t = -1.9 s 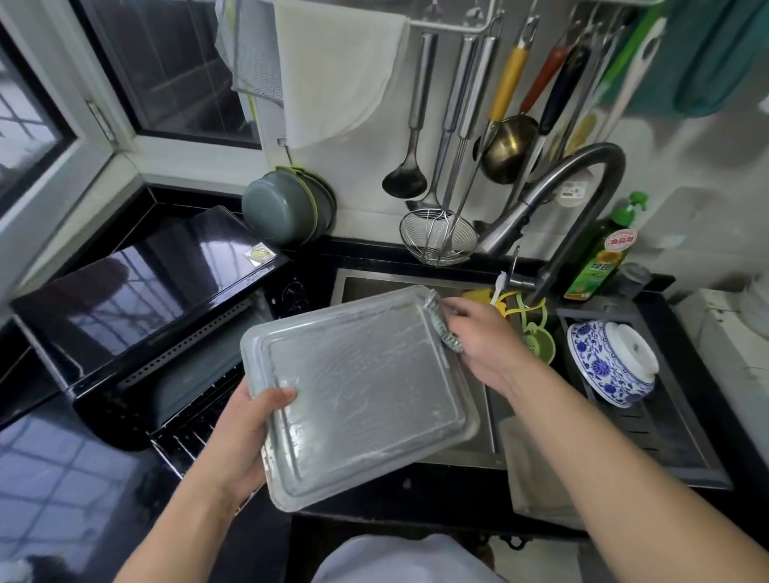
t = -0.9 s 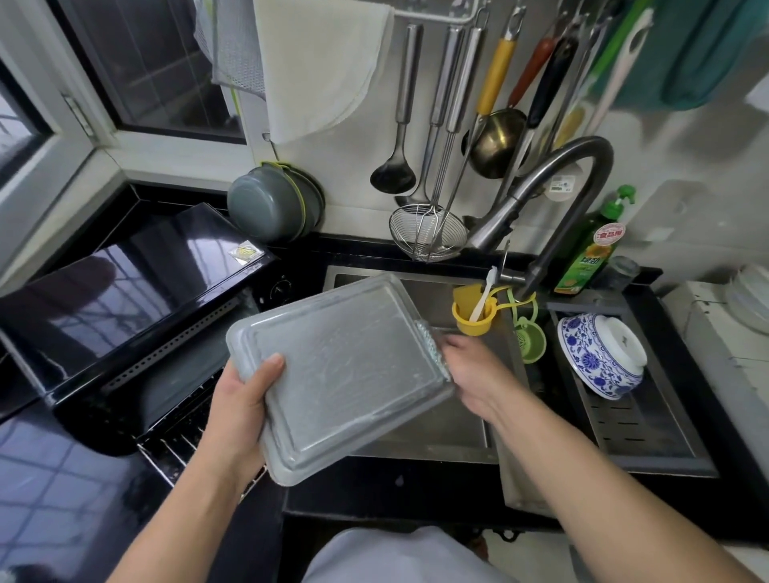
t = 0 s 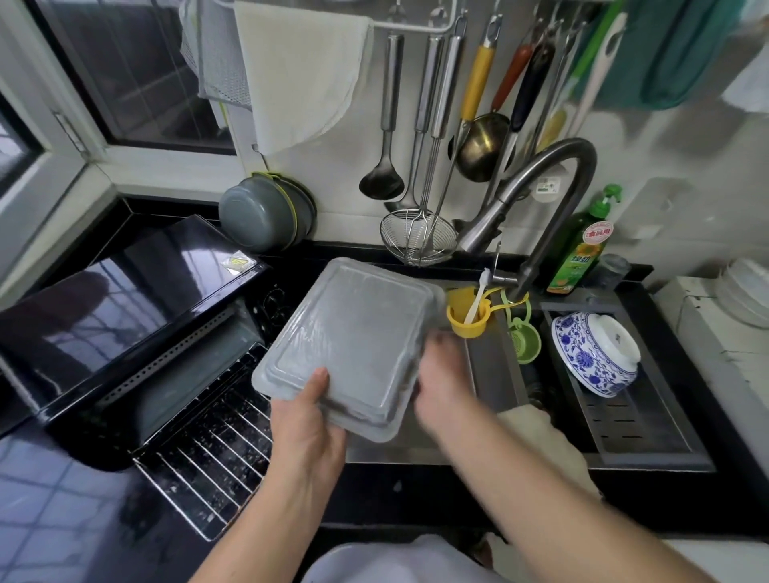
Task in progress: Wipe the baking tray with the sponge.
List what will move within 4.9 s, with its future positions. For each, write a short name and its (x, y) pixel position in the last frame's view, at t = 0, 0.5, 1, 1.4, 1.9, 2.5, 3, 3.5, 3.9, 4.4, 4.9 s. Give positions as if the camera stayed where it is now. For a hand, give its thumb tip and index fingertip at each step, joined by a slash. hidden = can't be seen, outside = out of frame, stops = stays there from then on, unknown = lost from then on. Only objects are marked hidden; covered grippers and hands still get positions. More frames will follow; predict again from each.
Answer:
metal baking tray: (351, 346) (347, 370) (363, 389) (400, 417) (391, 383) (360, 373) (382, 383) (444, 377) (396, 354) (394, 370) (406, 383)
green striped sponge cloth: (433, 331) (376, 357) (429, 321) (442, 301) (446, 346) (450, 399) (347, 381) (358, 330) (371, 435) (387, 424) (491, 380)
left hand: (326, 372)/(314, 351) (323, 389)/(312, 363) (325, 401)/(318, 370) (352, 404)/(347, 363) (374, 426)/(395, 419) (326, 414)/(315, 377) (363, 440)/(349, 338) (440, 418)/(434, 344) (360, 374)/(360, 346) (371, 373)/(364, 341) (383, 368)/(374, 363)
right hand: (426, 328)/(407, 341) (371, 393)/(359, 361) (442, 327)/(429, 302) (452, 302)/(443, 298) (452, 333)/(437, 347) (437, 369)/(434, 369) (362, 385)/(338, 366) (401, 338)/(377, 314) (450, 404)/(418, 410) (449, 404)/(423, 405) (503, 356)/(493, 355)

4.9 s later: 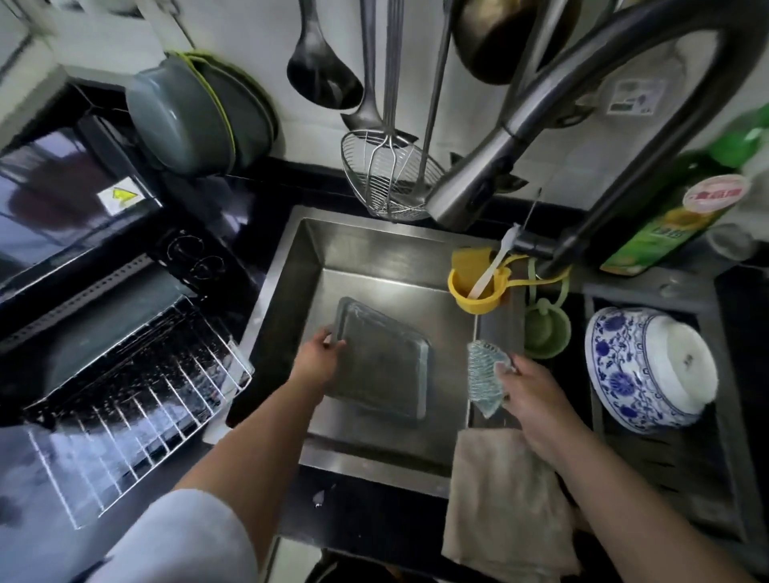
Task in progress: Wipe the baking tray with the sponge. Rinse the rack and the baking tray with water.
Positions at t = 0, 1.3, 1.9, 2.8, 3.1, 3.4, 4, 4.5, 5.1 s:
metal baking tray: (380, 358) (385, 377) stops
green striped sponge cloth: (485, 376) (1, 478) stops
wire oven rack: (142, 409) (142, 409) (129, 411) (322, 361) (382, 363) (381, 371) (386, 380) stops
left hand: (344, 344)/(339, 333) outside/(5, 562) (39, 530)/(39, 527) (217, 427)/(237, 419) (321, 369)/(316, 360) (324, 385)/(319, 388) (330, 275)/(371, 278) (323, 278)/(363, 282) (412, 273)/(415, 297)
right hand: (495, 365)/(479, 363) (250, 421)/(240, 423) (274, 397)/(265, 409) (413, 392)/(402, 399) (432, 402)/(435, 400) (431, 400)/(433, 401) (448, 275)/(451, 254) (377, 252)/(360, 245) (437, 314)/(431, 305)

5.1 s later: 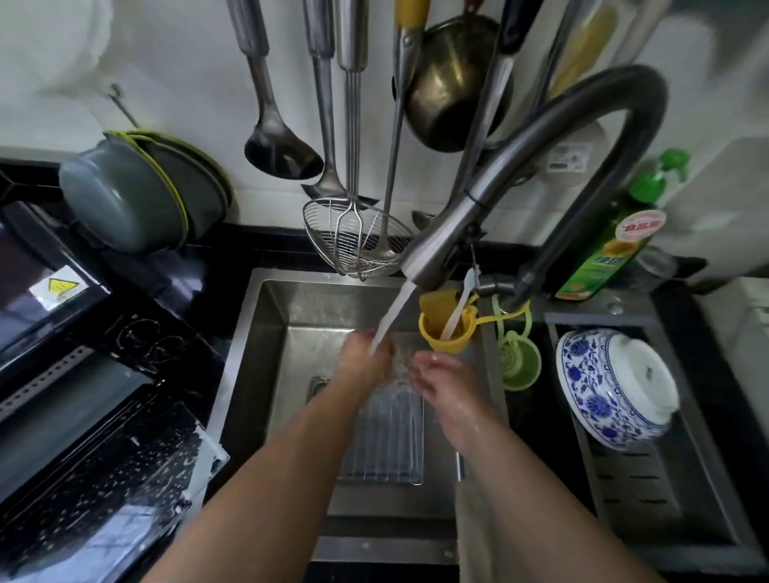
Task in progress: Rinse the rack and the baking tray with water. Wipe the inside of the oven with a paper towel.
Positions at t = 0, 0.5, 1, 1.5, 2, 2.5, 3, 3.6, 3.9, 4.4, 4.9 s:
white paper towel: hidden hidden hidden hidden hidden outside outside (444, 443) (282, 487) outside outside
thin metal faucet lever: (473, 257) (473, 257) (494, 248) (489, 254) stops
left hand: (385, 325)/(392, 350) (315, 352)/(347, 350) (359, 370)/(371, 367) (361, 427)/(349, 405) (378, 465)/(384, 405) (682, 252)/(688, 258) (601, 336)/(614, 345) (411, 413)/(423, 410) (213, 452)/(257, 441) (160, 544)/(227, 488) outside
right hand: (418, 365)/(411, 357) (336, 351)/(327, 348) (474, 285)/(478, 264) (407, 437)/(392, 415) (438, 439)/(423, 374) outside (754, 273)/(731, 273) (468, 464)/(452, 449) (429, 444)/(418, 431) outside/(233, 529) outside

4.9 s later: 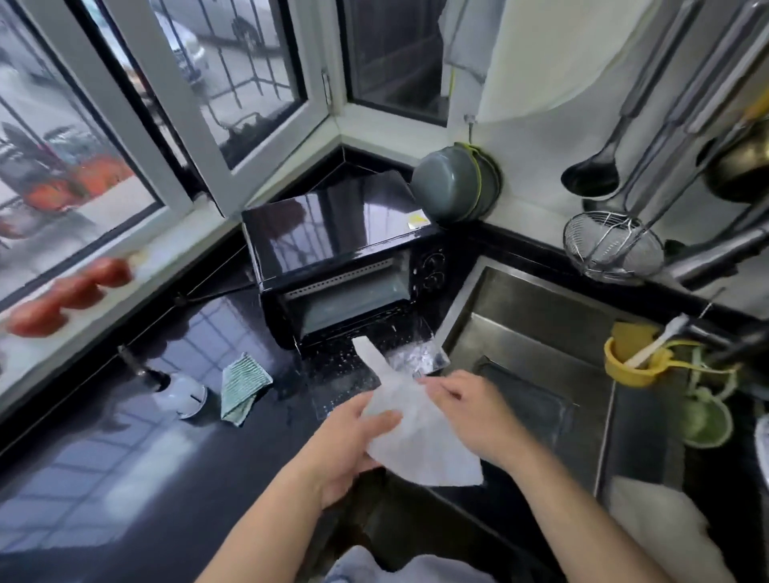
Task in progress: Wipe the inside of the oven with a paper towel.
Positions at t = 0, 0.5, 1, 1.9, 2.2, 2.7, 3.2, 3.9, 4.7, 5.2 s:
white paper towel: (415, 427) (374, 420) (493, 328) (494, 230) (423, 234) (375, 181) (394, 233) (328, 292) (331, 286) (346, 291)
black toaster oven: (342, 262) (342, 262) (347, 257) (360, 299) (351, 301) (349, 283) (354, 284) (358, 280) (376, 301) (379, 301)
left hand: (398, 407)/(409, 397) (330, 375)/(336, 366) (277, 302)/(288, 243) (259, 268)/(305, 251) (279, 275)/(295, 251) (265, 278)/(264, 265) (278, 258)/(296, 244) (262, 254)/(281, 221) (307, 380)/(362, 368) (304, 379)/(343, 359)
right hand: (428, 381)/(418, 385) (395, 401)/(383, 386) (516, 314)/(502, 310) (506, 214)/(490, 218) (432, 242)/(417, 244) (414, 206)/(423, 180) (380, 230)/(370, 199) (455, 278)/(453, 303) (362, 300)/(358, 314) (356, 301)/(352, 305)

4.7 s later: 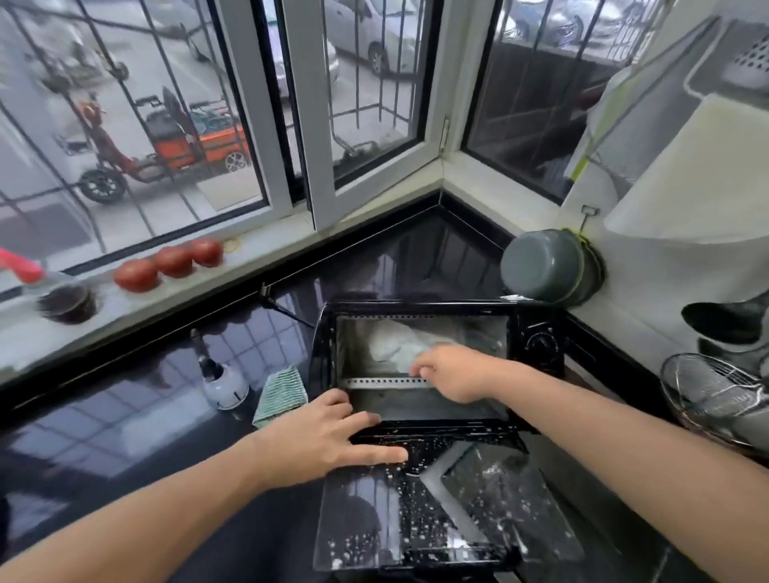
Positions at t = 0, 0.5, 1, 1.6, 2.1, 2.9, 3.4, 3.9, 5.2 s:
white paper towel: (399, 345) (408, 346) (430, 408) (345, 400) (347, 406) (343, 390) (330, 384) (323, 394) (320, 368)
black toaster oven: (435, 367) (439, 366) (432, 366) (430, 363) (431, 361) (428, 360) (426, 359) (430, 362) (416, 331)
left hand: (347, 433)/(405, 443) (344, 430)/(389, 425) (330, 428)/(363, 417) (327, 417)/(350, 413) (321, 416)/(346, 418) (299, 415)/(317, 426) (297, 423)/(317, 422) (317, 433)/(310, 405) (335, 401)/(335, 395)
right hand: (424, 367)/(414, 378) (414, 357)/(408, 360) (441, 405)/(430, 417) (357, 413)/(335, 415) (364, 411)/(330, 413) (351, 403)/(329, 408) (327, 403)/(318, 387) (307, 412)/(318, 407) (313, 372)/(316, 368)

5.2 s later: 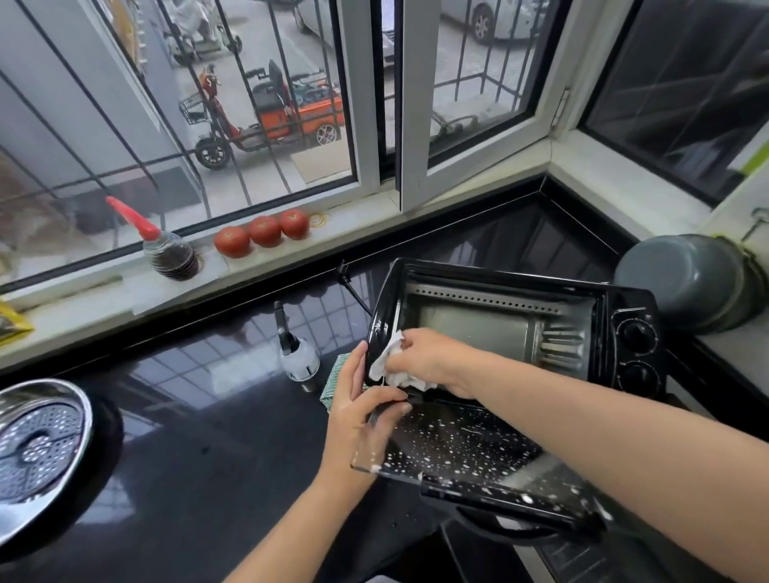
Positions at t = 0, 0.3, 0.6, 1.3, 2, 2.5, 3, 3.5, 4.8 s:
white paper towel: (396, 364) (414, 306) (402, 309) (382, 299) (574, 277) (411, 268) (590, 283) (604, 289) (601, 412)
black toaster oven: (511, 343) (511, 346) (513, 347) (511, 356) (504, 327) (501, 333) (503, 341) (490, 349) (497, 349)
left hand: (408, 402)/(410, 398) (408, 406)/(408, 400) (421, 415)/(410, 409) (411, 403)/(393, 350) (427, 374)/(432, 371) (407, 385)/(417, 329) (405, 395)/(402, 400) (408, 402)/(389, 414) (409, 404)/(404, 405)
right hand: (388, 366)/(391, 362) (400, 277)/(396, 286) (393, 287)/(390, 296) (396, 323)/(374, 308) (598, 305)/(593, 298) (439, 290)/(429, 279) (633, 297)/(613, 297) (640, 308)/(628, 309) (617, 440)/(605, 435)

